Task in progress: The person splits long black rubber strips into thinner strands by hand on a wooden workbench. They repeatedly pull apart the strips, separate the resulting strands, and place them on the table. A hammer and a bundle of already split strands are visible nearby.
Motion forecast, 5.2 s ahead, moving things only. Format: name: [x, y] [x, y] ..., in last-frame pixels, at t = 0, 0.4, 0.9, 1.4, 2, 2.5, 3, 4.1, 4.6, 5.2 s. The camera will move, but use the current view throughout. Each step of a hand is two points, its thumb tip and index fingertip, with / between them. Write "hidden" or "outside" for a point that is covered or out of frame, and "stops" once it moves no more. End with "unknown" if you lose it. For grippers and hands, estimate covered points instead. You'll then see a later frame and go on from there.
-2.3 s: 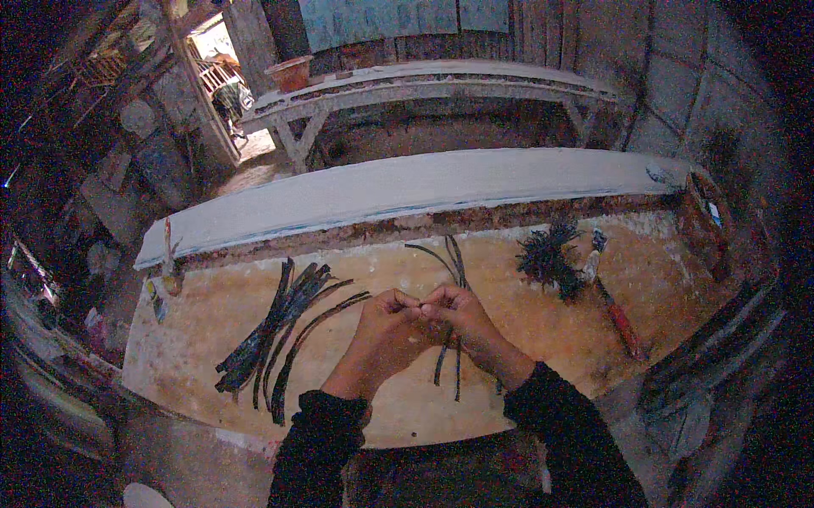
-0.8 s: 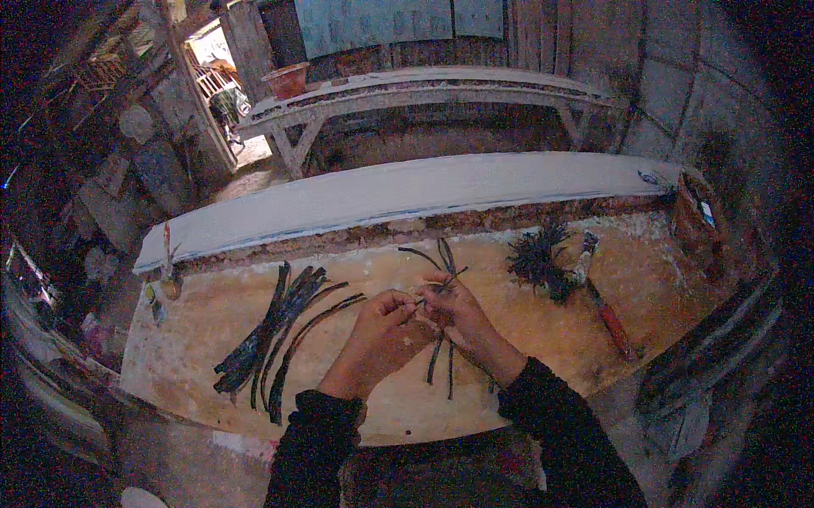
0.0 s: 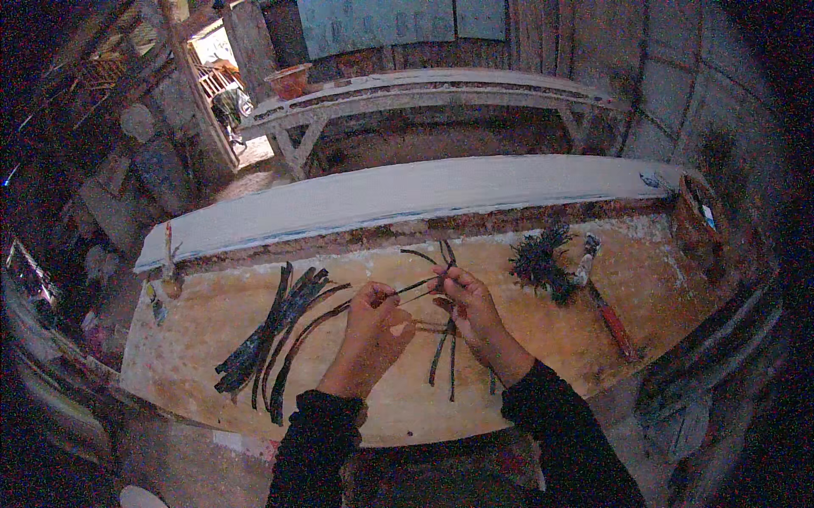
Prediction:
thin black rubber strand: [417, 286] [416, 290] [428, 305] [389, 315] [444, 310] [391, 305] [429, 299] [408, 318] [440, 309] [406, 317]
left hand: [399, 296]/[393, 297] [400, 295]/[399, 302] [416, 322]/[411, 323] [381, 290]/[382, 295] [433, 334]/[428, 335] [387, 289]/[382, 289] [415, 311]/[411, 308] [405, 298]/[401, 300] [439, 343]/[431, 340] [401, 295]/[398, 296]
right hand: [443, 280]/[436, 272] [428, 302]/[430, 295] [447, 286]/[443, 278] [401, 344]/[400, 347] [447, 281]/[448, 275] [408, 340]/[411, 336] [440, 296]/[441, 287] [415, 338]/[417, 334] [447, 286]/[446, 280] [406, 346]/[406, 343]

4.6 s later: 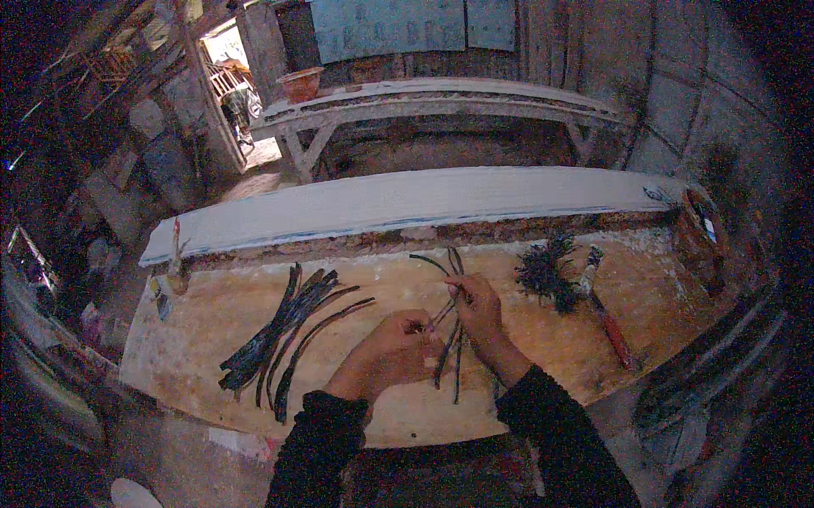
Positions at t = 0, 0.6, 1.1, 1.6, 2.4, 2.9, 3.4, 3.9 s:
thin black rubber strand: [441, 314] [408, 321] [444, 310] [434, 297] [417, 322] [457, 312] [437, 292] [408, 296]
left hand: [440, 348]/[432, 345] [403, 299]/[400, 300] [432, 332]/[430, 331] [421, 314]/[416, 313] [411, 310]/[410, 309] [452, 340]/[447, 333] [429, 318]/[420, 310] [397, 300]/[384, 288]
right hand: [450, 291]/[449, 285] [407, 350]/[406, 347] [452, 289]/[454, 286] [455, 285]/[459, 282] [414, 343]/[421, 338] [453, 289]/[448, 280] [454, 287]/[460, 285] [433, 305]/[438, 310]

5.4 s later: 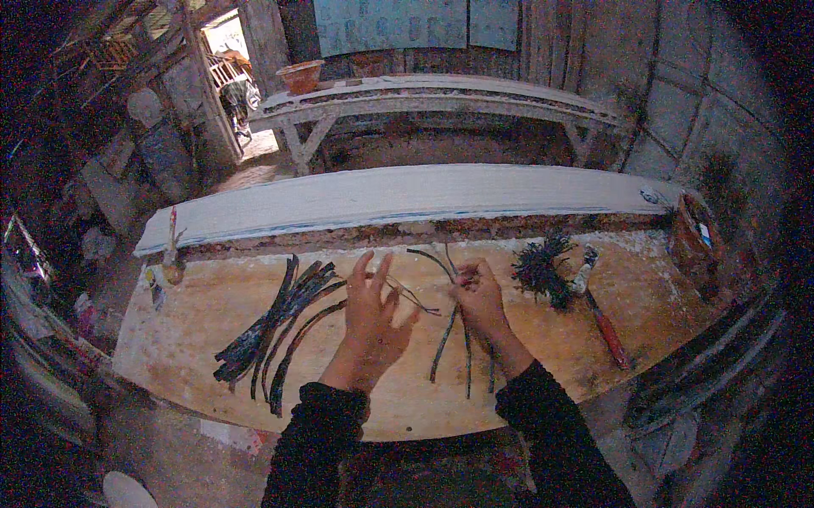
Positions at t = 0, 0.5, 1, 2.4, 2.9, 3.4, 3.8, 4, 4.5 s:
black rubber strip: [467, 338] [407, 290] [392, 280] [427, 235] [390, 256] [402, 285] [395, 299] [391, 304] [410, 258]
left hand: [398, 292]/[393, 265] [387, 303]/[375, 274] [324, 266]/[319, 259] [413, 296]/[416, 299] [414, 294]/[417, 296] [395, 281]/[390, 279] [380, 277]/[367, 276] [363, 272]/[348, 271] [413, 297]/[418, 299]
right hand: [450, 287]/[456, 269] [431, 307]/[434, 297] [441, 298]/[444, 298] [424, 310]/[430, 310] [422, 317]/[420, 315] [419, 324]/[421, 325] [416, 333]/[418, 335] [416, 337]/[420, 337] [425, 303]/[422, 310]

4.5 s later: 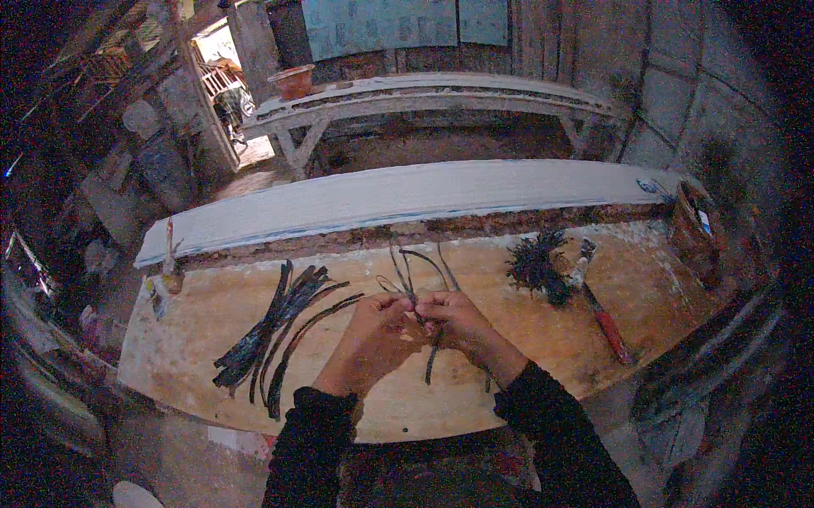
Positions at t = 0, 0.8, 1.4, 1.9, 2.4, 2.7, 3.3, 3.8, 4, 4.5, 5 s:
black rubber strip: [399, 258] [411, 245] [412, 267] [378, 262] [379, 262] [378, 262] [365, 261] [378, 266] [378, 263] [378, 254] [405, 253]
left hand: [408, 298]/[413, 299] [415, 306]/[413, 307] [411, 315]/[418, 314] [405, 297]/[405, 300] [408, 295]/[409, 300] [406, 294]/[407, 300] [409, 298]/[407, 300] stops
right hand: [420, 304]/[418, 311] [416, 314]/[415, 317] [412, 320]/[412, 321] [414, 314]/[416, 311] [417, 309]/[419, 308] [416, 313]/[416, 306] [417, 311]/[411, 308] [423, 307]/[422, 310] [423, 303]/[424, 304] [419, 307]/[416, 302] [417, 307]/[418, 306]

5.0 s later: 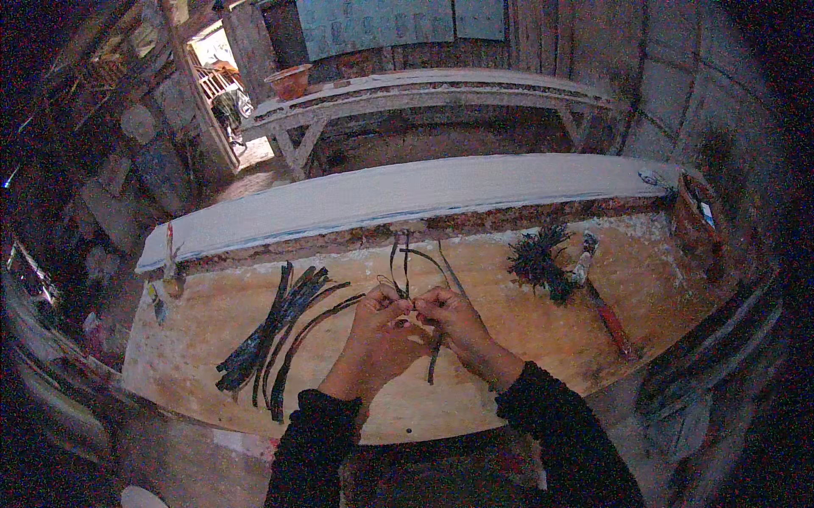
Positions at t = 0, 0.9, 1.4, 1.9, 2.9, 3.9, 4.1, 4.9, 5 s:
black rubber strip: [406, 251] [449, 277] [430, 311] [438, 282] [427, 307] [429, 321] [427, 322] [425, 296] [424, 294]
left hand: [408, 302]/[402, 301] [414, 304]/[406, 290] [419, 313]/[412, 296] [419, 309]/[406, 282] [422, 306]/[421, 301] [416, 318]/[416, 318] [414, 313]/[415, 313] [413, 301]/[408, 289] [410, 300]/[406, 290]
right hand: [418, 305]/[420, 305] [428, 312]/[424, 304] [427, 302]/[426, 300] [423, 305]/[420, 299] [427, 302]/[428, 302] [434, 311]/[443, 303] [438, 310]/[445, 303] [438, 280]/[431, 281] [441, 279]/[432, 281]

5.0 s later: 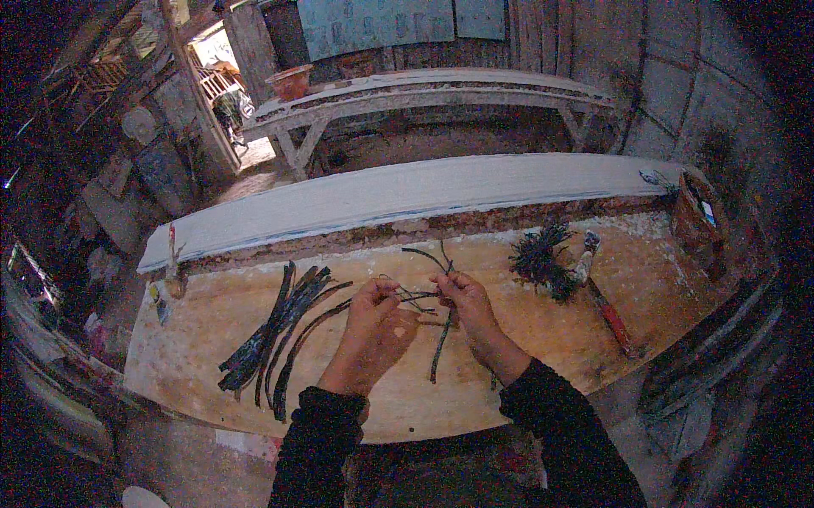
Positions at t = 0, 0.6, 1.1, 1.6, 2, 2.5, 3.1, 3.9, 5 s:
black rubber strip: [420, 295] [410, 284] [435, 306] [393, 300] [409, 289] [449, 304] [415, 323] [430, 297] [442, 295]
left hand: [406, 301]/[401, 291] [388, 292]/[381, 278] [420, 323]/[417, 297] [375, 288]/[370, 288] [395, 296]/[392, 297] [439, 324]/[434, 327] [401, 289]/[397, 292] [406, 293]/[403, 294] [426, 307]/[422, 308]
right hand: [436, 278]/[428, 281] [434, 290]/[421, 279] [440, 290]/[435, 281] [417, 316]/[419, 313] [421, 317]/[424, 309] [464, 283]/[460, 279] [428, 345]/[426, 338] [452, 305]/[452, 299] [466, 287]/[467, 280]

